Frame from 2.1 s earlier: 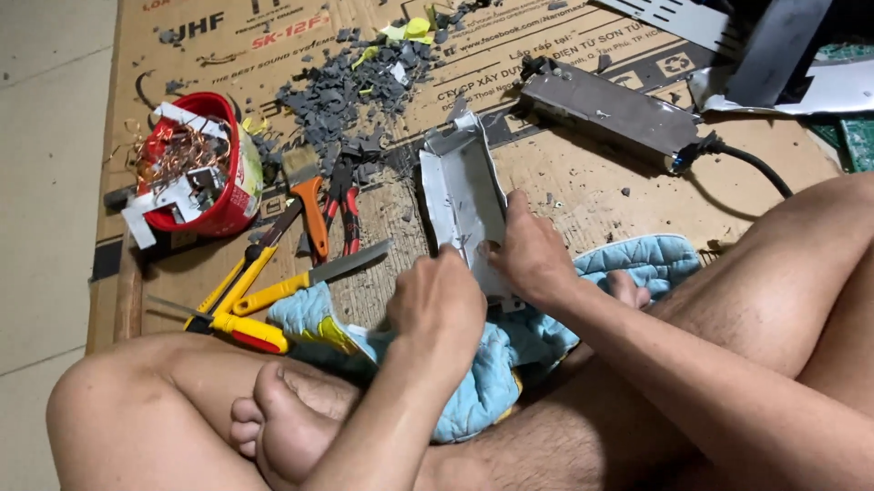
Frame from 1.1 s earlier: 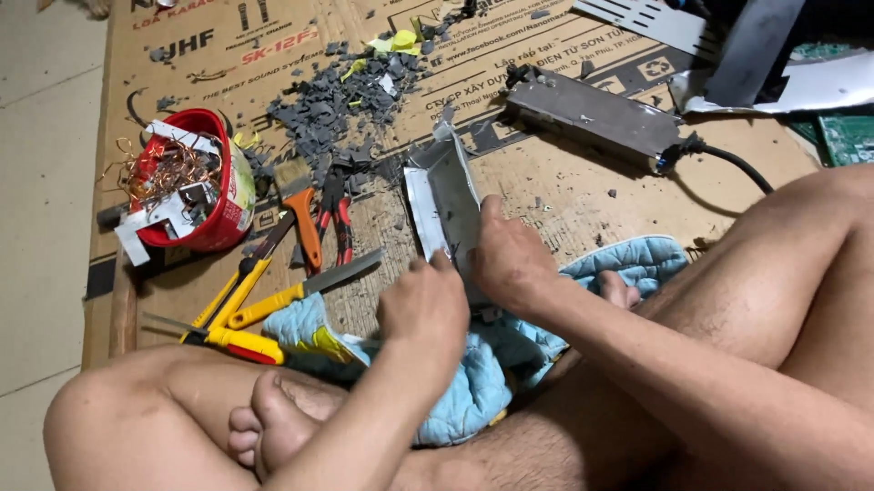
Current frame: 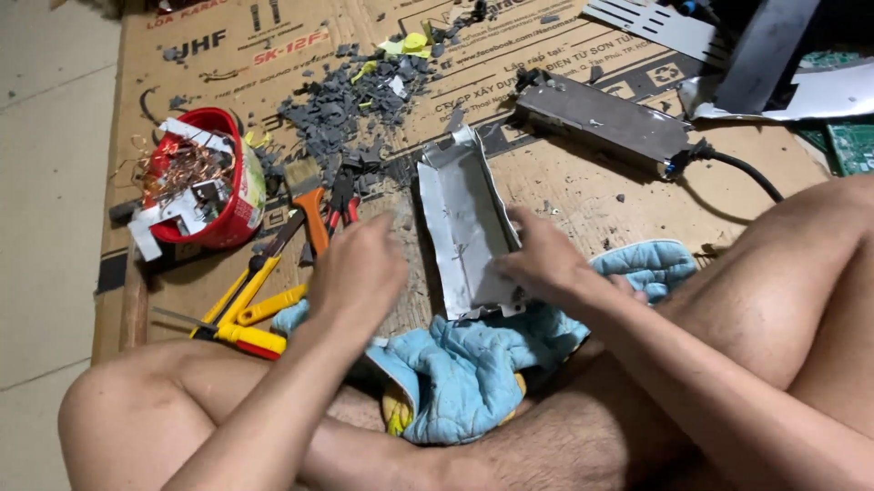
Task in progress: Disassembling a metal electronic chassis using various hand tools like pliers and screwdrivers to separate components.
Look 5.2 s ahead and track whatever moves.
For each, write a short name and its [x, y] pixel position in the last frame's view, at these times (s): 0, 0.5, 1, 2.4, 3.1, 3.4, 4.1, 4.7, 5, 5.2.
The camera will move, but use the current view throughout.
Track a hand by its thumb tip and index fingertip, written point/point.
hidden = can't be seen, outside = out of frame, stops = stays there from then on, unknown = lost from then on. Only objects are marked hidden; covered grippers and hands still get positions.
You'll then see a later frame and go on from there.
open silver metal chassis shell: [467, 226] [493, 216] [483, 219] [483, 222] [478, 218] [485, 216] [478, 218] stops
yellow-handled knife: [284, 300] [284, 300] [370, 230] [359, 275] [387, 286] [348, 243] [390, 299] [367, 287] [411, 290] [402, 310]
small amber-handled screwdriver: hidden [258, 308] hidden [332, 278] stops
left hand: [395, 250]/[400, 231] [352, 275]/[353, 259] [367, 246]/[369, 226] [435, 253]/[449, 257] [463, 282]/[469, 286] [413, 225]/[413, 234] [464, 284]/[470, 293] [437, 271]/[441, 277] [473, 285]/[478, 292] [477, 293]/[485, 301]
right hand: [486, 274]/[499, 218] [546, 228]/[529, 192] [536, 235]/[519, 205] [541, 237]/[521, 226] [531, 233]/[517, 220] [531, 234]/[518, 222] [530, 236]/[519, 225] [531, 237]/[520, 225] [536, 243]/[528, 229] [534, 248]/[525, 230]

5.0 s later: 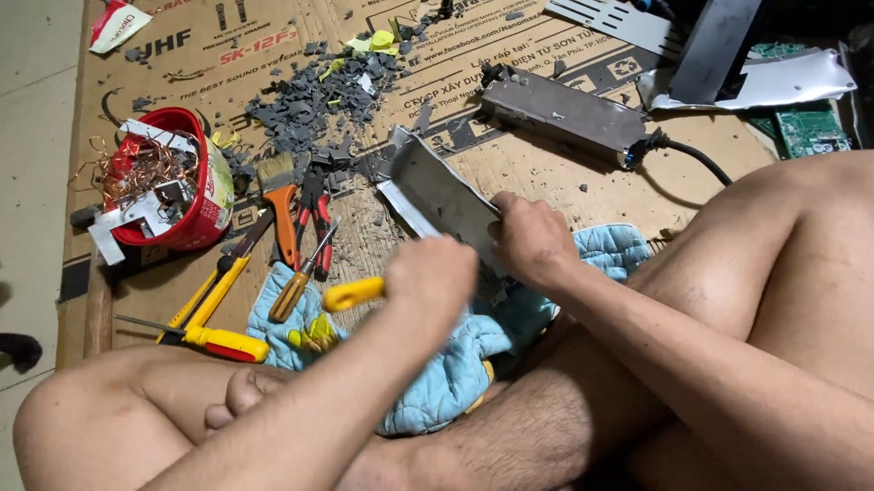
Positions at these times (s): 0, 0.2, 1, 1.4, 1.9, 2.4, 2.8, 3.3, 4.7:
open silver metal chassis shell: [442, 209] [443, 212] [432, 210] [436, 208] [427, 237] [417, 252] [421, 254] [420, 250] [421, 247]
yellow-handled knife: [374, 288] [367, 307] [295, 379] [272, 348] [272, 291] [283, 224] [295, 243] [288, 221] [298, 234]
left hand: [438, 279]/[445, 287] [443, 287]/[453, 295] [388, 309]/[399, 293] [375, 262]/[380, 259] [371, 248]/[361, 259] [352, 221]/[354, 231] [363, 238]/[370, 248] [357, 229]/[354, 245] [366, 242]/[371, 259]
right hand: [499, 236]/[492, 222] [499, 240]/[490, 223] [448, 228]/[460, 233] [437, 215]/[442, 217] [465, 229]/[470, 226] [459, 256]/[468, 258] stops

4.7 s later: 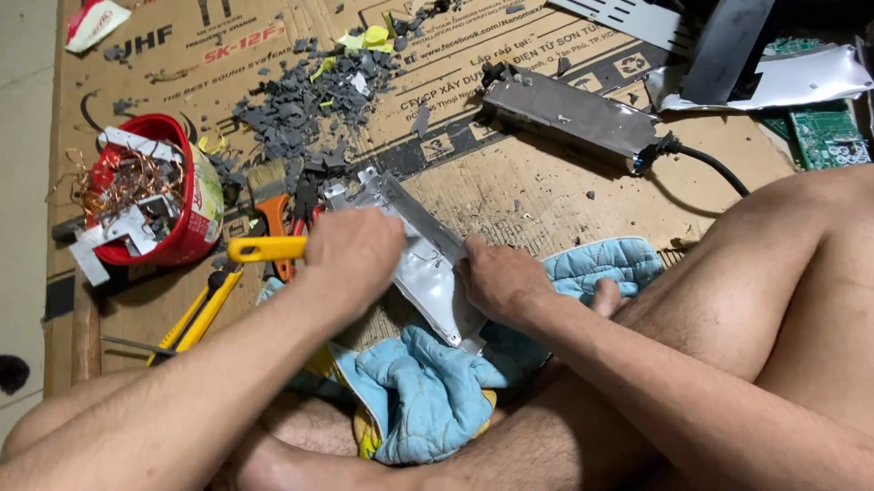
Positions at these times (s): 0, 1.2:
open silver metal chassis shell: [423, 256] [402, 229]
yellow-handled knife: [294, 247] [335, 305]
left hand: [366, 254]/[370, 270] [417, 266]/[426, 272]
right hand: [461, 267]/[472, 271] [456, 248]/[477, 252]

